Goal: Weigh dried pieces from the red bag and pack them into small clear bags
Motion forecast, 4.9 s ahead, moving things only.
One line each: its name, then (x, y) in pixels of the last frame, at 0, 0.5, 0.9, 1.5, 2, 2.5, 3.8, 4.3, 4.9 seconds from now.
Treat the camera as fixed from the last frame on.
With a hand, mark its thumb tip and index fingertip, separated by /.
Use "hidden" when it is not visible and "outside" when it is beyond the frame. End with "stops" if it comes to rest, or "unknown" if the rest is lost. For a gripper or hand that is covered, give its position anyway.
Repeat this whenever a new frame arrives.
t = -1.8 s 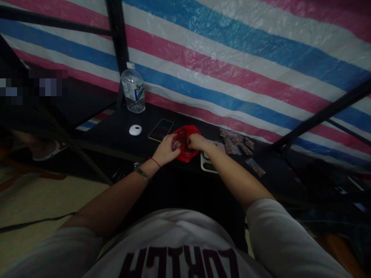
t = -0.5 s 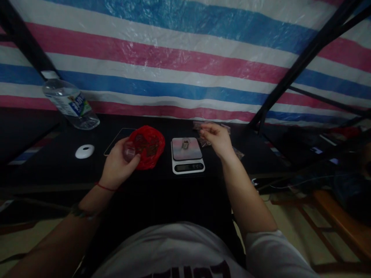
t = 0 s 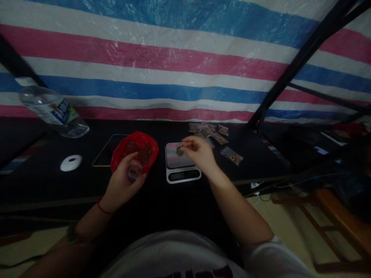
small clear plastic bag: (134, 171) (130, 169) (130, 168) (128, 169) (127, 170) (128, 170) (127, 172) (130, 173) (135, 175)
small clear weighing cup: (180, 151) (180, 151) (181, 148) (201, 136) (190, 141) (191, 141) (155, 158) (156, 163) (139, 162)
portion of brown dried pieces: (180, 151) (180, 151) (181, 149) (202, 138) (191, 141) (192, 142) (159, 158) (160, 161) (141, 164)
left hand: (145, 174)/(139, 154) (140, 171)/(135, 154) (139, 171)/(134, 154) (137, 171)/(133, 153) (137, 172)/(133, 153) (137, 173)/(135, 155) (140, 175)/(135, 158) (133, 178)/(140, 159) (142, 164)/(145, 152)
right hand: (181, 149)/(179, 144) (184, 141)/(182, 141) (180, 150)/(178, 142) (196, 139)/(200, 126) (188, 145)/(188, 132) (189, 146)/(189, 133) (156, 165)/(156, 153) (154, 169)/(156, 155) (151, 161)/(141, 160)

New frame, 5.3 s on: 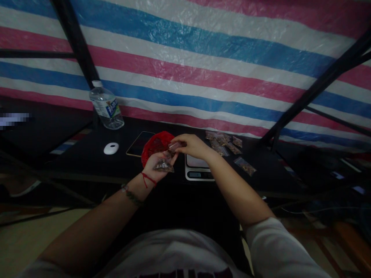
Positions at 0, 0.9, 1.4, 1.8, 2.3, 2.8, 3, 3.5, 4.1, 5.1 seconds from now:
small clear plastic bag: (163, 166) (154, 166) (152, 164) (152, 164) (152, 165) (151, 164) stops
small clear weighing cup: (174, 147) (204, 153) (200, 154) stops
portion of brown dried pieces: (168, 156) (160, 155) (158, 154) (158, 154) (159, 155) (158, 154) stops
left hand: (168, 157)/(172, 145) (158, 159)/(162, 145) (157, 158)/(160, 145) (157, 158)/(161, 145) (158, 157)/(161, 145) (157, 157)/(161, 144) (157, 156)/(160, 144) (156, 156)/(159, 144) stops
right hand: (178, 151)/(171, 144) (202, 155)/(203, 145) (212, 169)/(216, 161) (208, 172)/(211, 164) (208, 168)/(210, 165) (209, 170)/(210, 165) (209, 171)/(210, 165) (209, 171)/(211, 168) (209, 171)/(213, 171) (209, 171)/(213, 172)

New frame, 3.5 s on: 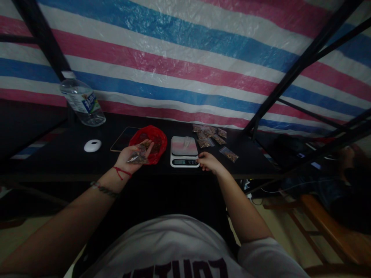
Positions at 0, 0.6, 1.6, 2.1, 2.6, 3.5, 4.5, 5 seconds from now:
small clear weighing cup: (185, 144) (185, 144) (185, 144) (185, 144) (185, 144) (183, 145) (201, 139) (196, 140)
portion of brown dried pieces: (144, 147) (144, 147) (142, 146) (141, 146) (140, 146) (137, 145) stops
left hand: (142, 150)/(145, 137) (141, 150)/(145, 138) (140, 150)/(143, 138) (139, 149)/(141, 137) (138, 148)/(140, 137) (135, 147)/(137, 135) stops
right hand: (196, 161)/(198, 158) (196, 161)/(199, 161) (197, 161)/(200, 162) (196, 161)/(200, 162) (196, 161)/(200, 162) (183, 142)/(185, 139) (208, 133)/(207, 133) (193, 140)/(196, 134)

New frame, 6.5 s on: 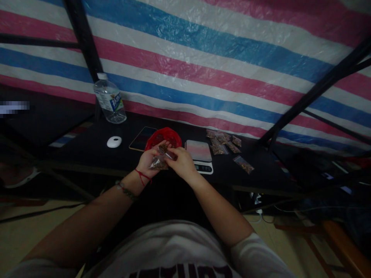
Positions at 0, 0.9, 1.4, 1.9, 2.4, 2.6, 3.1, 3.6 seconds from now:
small clear plastic bag: (158, 163) (156, 162) (155, 161) (159, 157) (160, 153) (161, 150) (157, 150) (159, 156)
small clear weighing cup: (170, 155) (169, 155) (169, 153) (173, 148) (175, 146) (176, 146) (189, 144) (203, 148)
portion of brown dried pieces: (162, 151) (159, 148) (161, 148) (167, 147) (172, 145) (175, 146) (188, 144) (201, 148)
left hand: (161, 154)/(165, 141) (158, 153)/(160, 136) (159, 153)/(166, 136) (165, 150)/(174, 136) (167, 148)/(181, 135) (167, 144)/(179, 129) (163, 141)/(167, 129) (167, 146)/(167, 136)
right hand: (165, 159)/(165, 151) (162, 156)/(166, 153) (162, 156)/(164, 148) (166, 150)/(168, 146) (169, 150)/(172, 143) (169, 148)/(172, 142) (185, 147)/(187, 141) (200, 148)/(203, 139)

